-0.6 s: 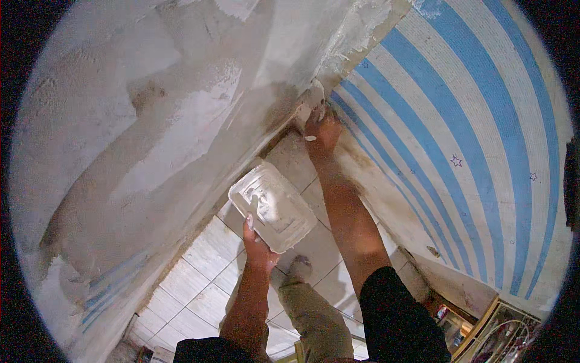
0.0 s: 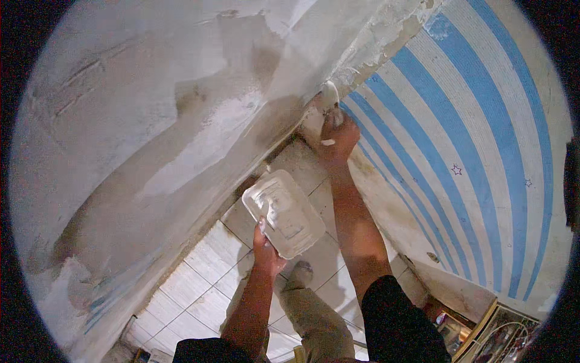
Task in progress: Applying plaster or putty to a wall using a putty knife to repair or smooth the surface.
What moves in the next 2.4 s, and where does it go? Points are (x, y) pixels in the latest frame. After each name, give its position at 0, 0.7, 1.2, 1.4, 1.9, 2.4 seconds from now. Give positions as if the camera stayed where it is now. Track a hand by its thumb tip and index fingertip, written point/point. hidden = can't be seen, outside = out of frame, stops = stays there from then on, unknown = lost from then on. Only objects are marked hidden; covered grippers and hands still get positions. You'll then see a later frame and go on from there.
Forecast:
putty knife: (332, 102) (322, 123) (337, 96) (340, 93) (310, 140) (313, 126)
left hand: (260, 219)/(281, 209) (261, 217)/(284, 208) (259, 216)/(277, 205) (257, 216)/(274, 203) (250, 214)/(267, 199) (255, 208)/(272, 194)
right hand: (329, 117)/(335, 114) (321, 135)/(326, 131) (334, 110)/(342, 108) (337, 106)/(344, 105) (311, 149)/(318, 141) (313, 141)/(325, 133)

